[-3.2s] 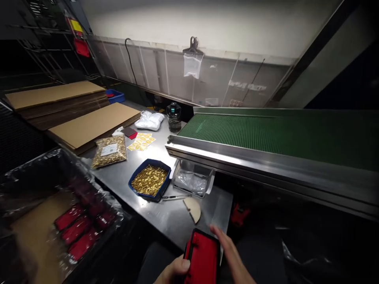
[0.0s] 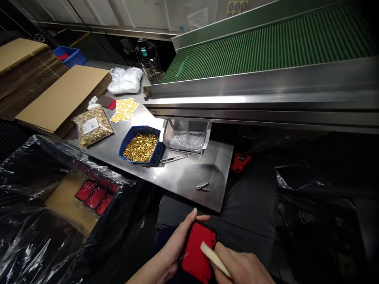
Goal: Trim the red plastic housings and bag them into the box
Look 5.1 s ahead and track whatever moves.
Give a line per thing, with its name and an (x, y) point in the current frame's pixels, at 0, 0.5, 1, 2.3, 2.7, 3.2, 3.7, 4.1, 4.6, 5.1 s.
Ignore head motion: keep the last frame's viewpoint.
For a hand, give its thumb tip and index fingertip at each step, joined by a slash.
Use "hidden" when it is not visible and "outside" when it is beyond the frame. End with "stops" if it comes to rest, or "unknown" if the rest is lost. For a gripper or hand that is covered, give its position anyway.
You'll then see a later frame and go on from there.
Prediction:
red plastic housing with black trim: (198, 251) (198, 254) (198, 255) (197, 258) (197, 254) (199, 256) (197, 255) (198, 256) (196, 254) (193, 243)
beige half-round scraper: hidden hidden (212, 273) (215, 276) (208, 255) (211, 275) (258, 264) (219, 279) (219, 259) (204, 167)
left hand: (193, 210)/(208, 220) (196, 214)/(207, 221) (196, 214)/(208, 222) (195, 216)/(206, 223) (194, 212)/(206, 226) (198, 215)/(208, 228) (196, 214)/(207, 227) (198, 215)/(209, 227) (195, 213)/(207, 225) (189, 237)/(196, 206)

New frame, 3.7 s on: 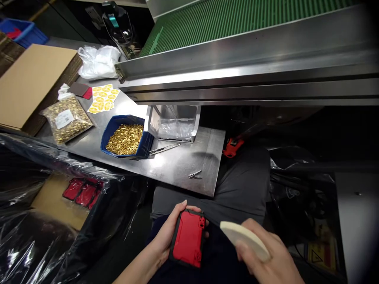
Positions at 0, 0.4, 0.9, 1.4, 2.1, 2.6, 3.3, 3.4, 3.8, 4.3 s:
red plastic housing with black trim: (188, 238) (190, 239) (188, 238) (181, 230) (209, 215) (183, 204) (162, 222) (163, 224) (159, 232) (158, 238)
beige half-round scraper: (245, 240) (209, 257) (209, 240) (193, 154) stops
metal nail clipper: (195, 174) (195, 174) (195, 174) (195, 174) (195, 174) (195, 174) (192, 177) (196, 182) (208, 202) (211, 211)
left hand: (186, 200)/(199, 211) (188, 201)/(200, 211) (185, 200)/(198, 209) (176, 226)/(186, 194) (199, 218)/(194, 187) (153, 203)/(184, 197) (132, 207)/(170, 192) (131, 209)/(171, 194) (137, 205)/(179, 197) (124, 213)/(176, 198)
right hand: (229, 239)/(231, 248) (210, 254)/(210, 262) (209, 245)/(209, 246) (198, 153)/(200, 148) (241, 271)/(210, 180) (185, 251)/(205, 184) (193, 181)/(190, 178) (196, 186)/(193, 182) (205, 208)/(200, 203) (203, 214)/(200, 221)

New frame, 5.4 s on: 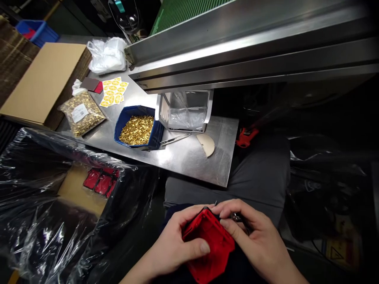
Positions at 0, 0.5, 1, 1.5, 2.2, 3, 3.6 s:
red plastic housing with black trim: (209, 245) (208, 244) (208, 241) (207, 238) (207, 236) (207, 236) (225, 254)
metal nail clipper: (238, 218) (258, 232) (259, 225) (263, 219) (246, 212) (246, 223) (261, 221)
left hand: (213, 250)/(216, 209) (214, 238)/(212, 209) (213, 233)/(214, 216) (212, 230)/(214, 210) (213, 226)/(215, 209) (211, 225)/(211, 204) (231, 252)/(233, 224)
right hand: (223, 219)/(220, 220) (237, 229)/(237, 233) (243, 222)/(240, 228) (246, 212)/(242, 213) (235, 211)/(227, 207) (231, 219)/(222, 208) (251, 224)/(241, 210)

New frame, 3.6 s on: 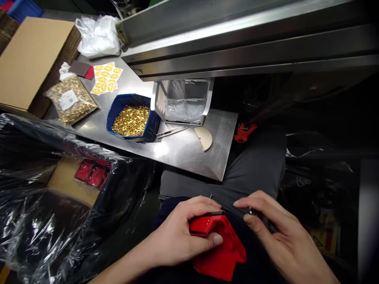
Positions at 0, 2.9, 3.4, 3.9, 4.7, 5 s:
red plastic housing with black trim: (218, 245) (206, 257) (205, 258) (205, 259) (202, 261) (202, 261)
metal nail clipper: (256, 214) hidden hidden hidden (252, 249) (251, 249)
left hand: (224, 243)/(227, 216) (233, 272)/(237, 247) (231, 269)/(235, 245) (230, 263)/(233, 244) (228, 273)/(232, 249) (227, 274)/(232, 249)

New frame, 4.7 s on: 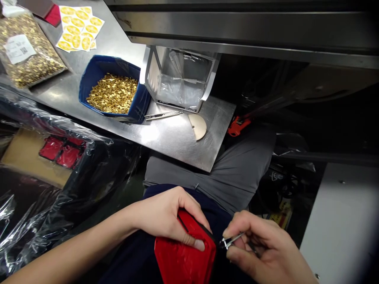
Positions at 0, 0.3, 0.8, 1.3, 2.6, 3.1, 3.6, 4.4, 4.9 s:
red plastic housing with black trim: (185, 252) (185, 253) (185, 251) (184, 251) (184, 237) (174, 237) (170, 226) (183, 149) (178, 138)
metal nail clipper: (235, 241) (234, 241) (232, 239) (231, 238) (227, 204) (215, 157) (216, 161) (229, 172) (222, 164)
left hand: (211, 266)/(215, 240) (210, 268)/(216, 240) (209, 264)/(215, 238) (206, 258)/(212, 235) (190, 216)/(195, 207) (156, 229)/(178, 210) (150, 217)/(195, 188) (188, 146)/(186, 143) (180, 144)/(183, 139)
right hand: (223, 247)/(225, 247) (220, 248)/(223, 246) (221, 244)/(224, 246) (220, 244)/(222, 244) (219, 206)/(221, 197) (212, 159)/(215, 156) (210, 163)/(215, 161) (232, 159)/(221, 170) (227, 161)/(219, 166)

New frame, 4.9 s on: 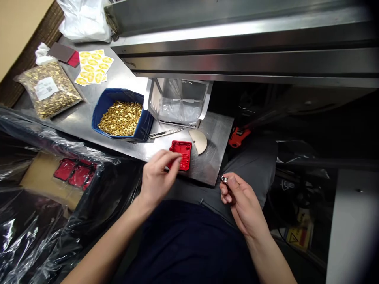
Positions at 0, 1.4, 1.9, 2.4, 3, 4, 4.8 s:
metal nail clipper: (224, 180) (225, 193) (241, 228) (244, 207) (231, 194) (222, 201) (217, 204)
left hand: (183, 161)/(185, 156) (203, 192)/(211, 188) (200, 189)/(201, 194) (237, 215)/(248, 207) (229, 196)/(234, 194) (208, 193)/(215, 194) (206, 198)/(211, 202)
right hand: (229, 177)/(223, 181) (217, 201)/(222, 192) (230, 225)/(233, 215) (237, 209)/(241, 204) (229, 198)/(231, 194) (223, 204)/(219, 200) (221, 206)/(214, 203)

